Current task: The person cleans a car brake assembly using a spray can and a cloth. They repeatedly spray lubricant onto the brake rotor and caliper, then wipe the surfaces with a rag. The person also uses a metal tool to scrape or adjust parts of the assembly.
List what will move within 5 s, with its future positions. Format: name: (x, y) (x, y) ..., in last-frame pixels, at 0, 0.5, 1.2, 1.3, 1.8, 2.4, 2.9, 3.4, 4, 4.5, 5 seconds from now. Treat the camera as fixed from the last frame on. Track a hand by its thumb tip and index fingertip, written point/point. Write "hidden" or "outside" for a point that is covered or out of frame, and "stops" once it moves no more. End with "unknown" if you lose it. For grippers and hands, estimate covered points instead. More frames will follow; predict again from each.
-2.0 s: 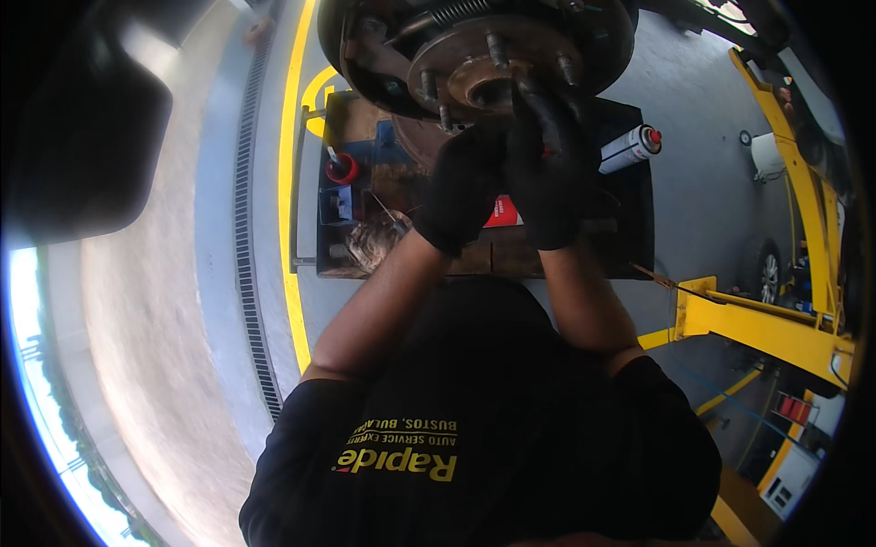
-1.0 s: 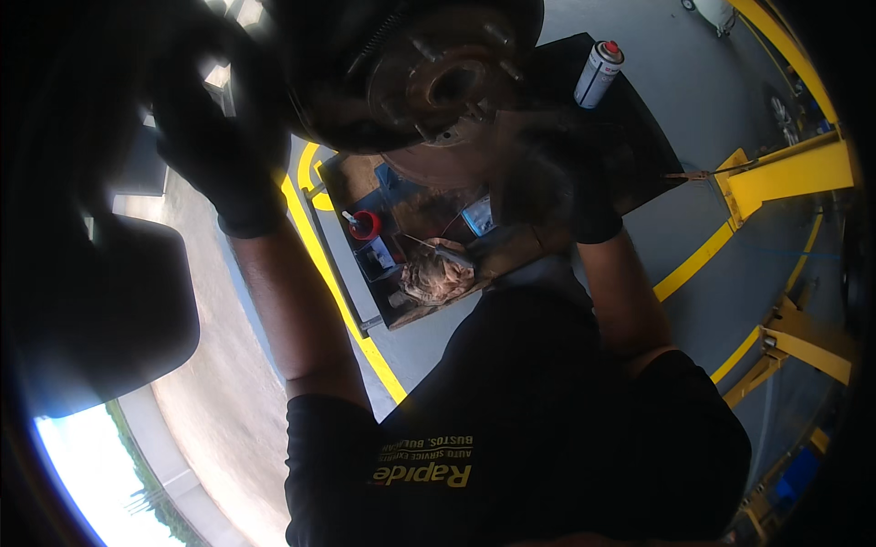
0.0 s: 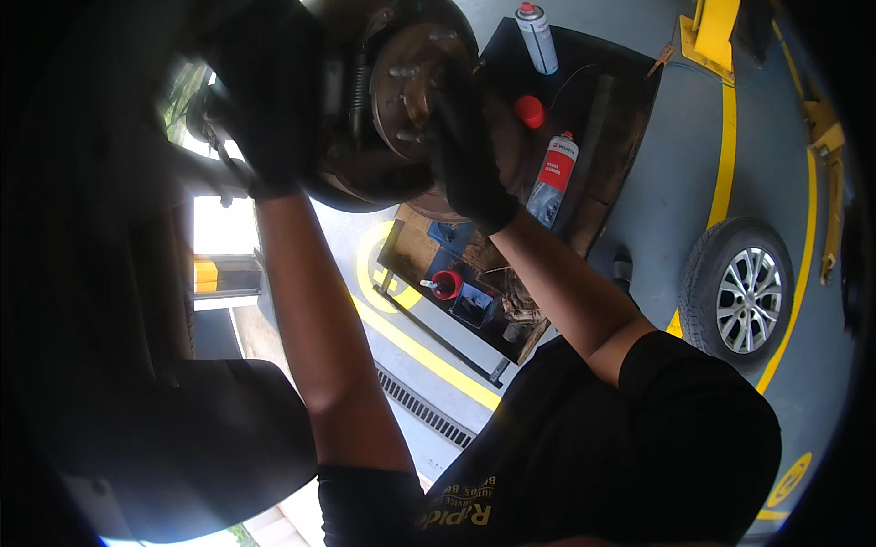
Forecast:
dark piece of sandpaper: (493, 126) (503, 131) (500, 144) (501, 144) (505, 139) hidden hidden hidden hidden hidden hidden
left hand: (275, 62)/(245, 44) (411, 80)/(418, 36) (395, 65)/(398, 29) (394, 65)/(392, 28) (395, 96)/(403, 53) (383, 79)/(378, 52) (409, 102)/(396, 52) (419, 113)/(421, 56) (435, 128)/(416, 60) (434, 119)/(428, 59) (410, 88)/(397, 52)
right hand: (422, 120)/(436, 70) (449, 142)/(450, 83) (427, 134)/(426, 82) (430, 121)/(429, 75) (421, 122)/(415, 94) (433, 118)/(428, 96) (429, 113)/(427, 85) (445, 110)/(441, 80) (434, 127)/(431, 95) stops

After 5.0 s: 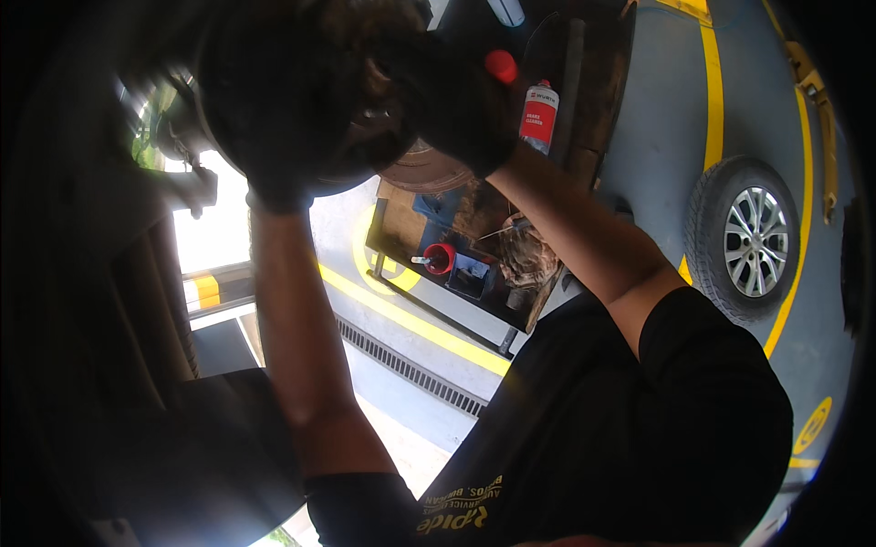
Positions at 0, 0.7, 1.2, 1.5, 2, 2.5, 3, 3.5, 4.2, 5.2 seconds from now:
dark piece of sandpaper: hidden hidden hidden hidden hidden hidden hidden hidden (400, 66) (436, 12)
left hand: (352, 51)/(327, 15) (381, 92)/(349, 19) (361, 71)/(339, 16) (360, 66)/(329, 16) (360, 71)/(343, 25) (353, 73)/(324, 19) (332, 54)/(307, 29) (332, 57)/(309, 25) (393, 103)/(366, 19) (356, 63)/(318, 19)
right hand: (396, 89)/(377, 60) (399, 96)/(376, 64) (394, 72)/(373, 42) (400, 52)/(374, 27) (399, 55)/(378, 30) (410, 53)/(373, 46) (406, 51)/(377, 33) (416, 59)/(379, 43) (442, 30)/(412, 20) (440, 16)/outside

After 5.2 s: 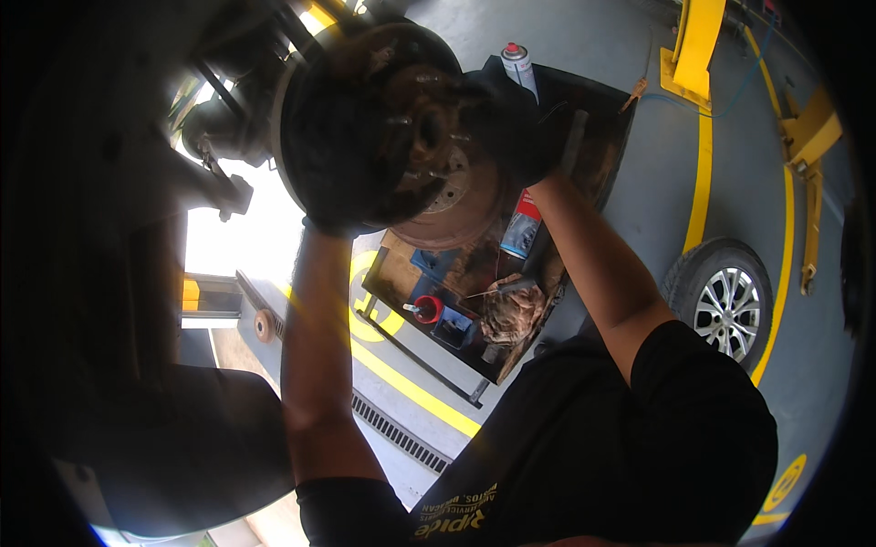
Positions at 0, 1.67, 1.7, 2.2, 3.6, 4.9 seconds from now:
dark piece of sandpaper: (472, 103) (463, 176) (460, 172) (458, 172) hidden (568, 158)
left hand: (409, 135)/(393, 95) (415, 138)/(391, 84) (412, 133)/(386, 81) (395, 127)/(383, 76) (366, 144)/(319, 102) (443, 95)/(438, 73)
right hand: (474, 106)/(456, 86) (457, 104)/(433, 83) (462, 100)/(436, 81) (442, 115)/(410, 99) (432, 93)/(406, 75) (574, 145)/(574, 137)

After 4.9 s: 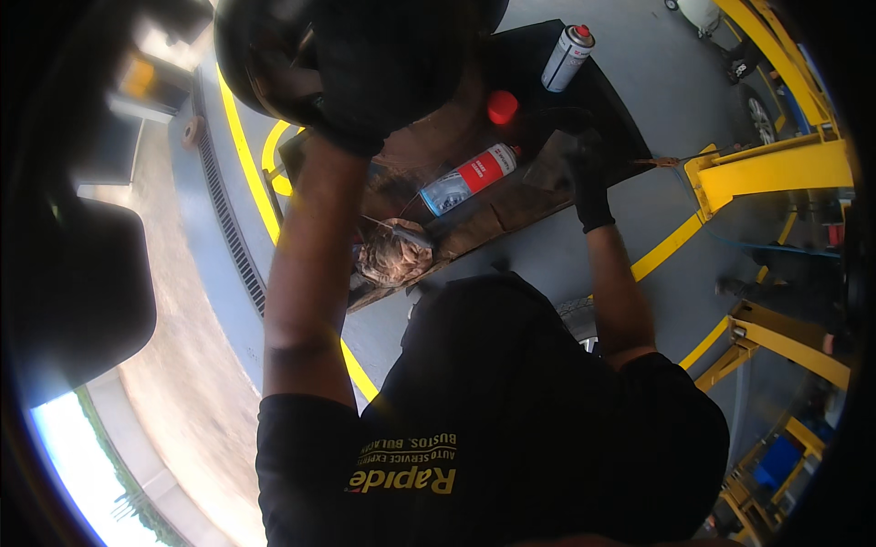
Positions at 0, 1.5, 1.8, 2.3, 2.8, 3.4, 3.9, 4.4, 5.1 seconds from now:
white aerosol spray can with red nozzle: (567, 59) (602, 56) (629, 106) (546, 178) (496, 194) (504, 143) (554, 160) (513, 143) (589, 100)
dirty crumpled rag: (394, 253) (393, 249) (392, 253) (389, 145) (399, 125) (410, 123) (407, 124) (402, 126) (397, 127)
dark piece of sandpaper: (547, 161) (531, 201) stops
left hand: (450, 25)/outside (399, 258)/(391, 247) (380, 268)/(379, 257) (409, 148)/(390, 126) (423, 117)/(395, 87) (412, 110)/(397, 84) (397, 110)/(392, 85) (417, 118)/(410, 90) (426, 118)/(402, 90)
right hand: (565, 152)/(571, 145) (616, 20)/outside (661, 66)/(649, 9) (539, 95)/(571, 13) (494, 152)/(471, 98) (492, 129)/(463, 60) (533, 139)/(529, 85) (486, 142)/(503, 85) (555, 111)/(570, 44)

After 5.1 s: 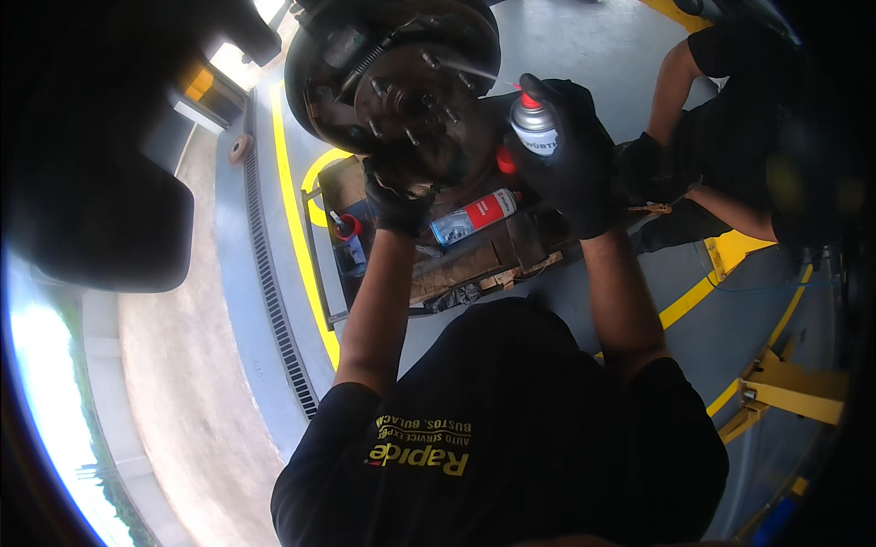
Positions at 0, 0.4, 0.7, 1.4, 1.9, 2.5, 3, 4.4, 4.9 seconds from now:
white aerosol spray can with red nozzle: (535, 130) (578, 218) (575, 247) (544, 99) (523, 112) stops
dirty crumpled rag: (415, 164) (423, 166) (438, 164) (443, 179) (438, 155) (431, 272) (457, 268) (449, 279) (447, 279)
left hand: (437, 158)/(420, 133) (440, 161)/(427, 137) (456, 149)/(446, 126) (454, 185)/(433, 153) (430, 160)/(426, 152) (427, 278)/(422, 266) (444, 275)/(438, 255) (413, 280)/(406, 270) (411, 279)/(406, 273)
right hand: (521, 145)/(519, 90) (560, 211)/(581, 170) (555, 248)/(575, 205) (524, 87)/(566, 47) (529, 120)/(561, 91) (525, 210)/(520, 196) (476, 278)/(467, 262) (459, 272)/(456, 251) (459, 271)/(455, 249)

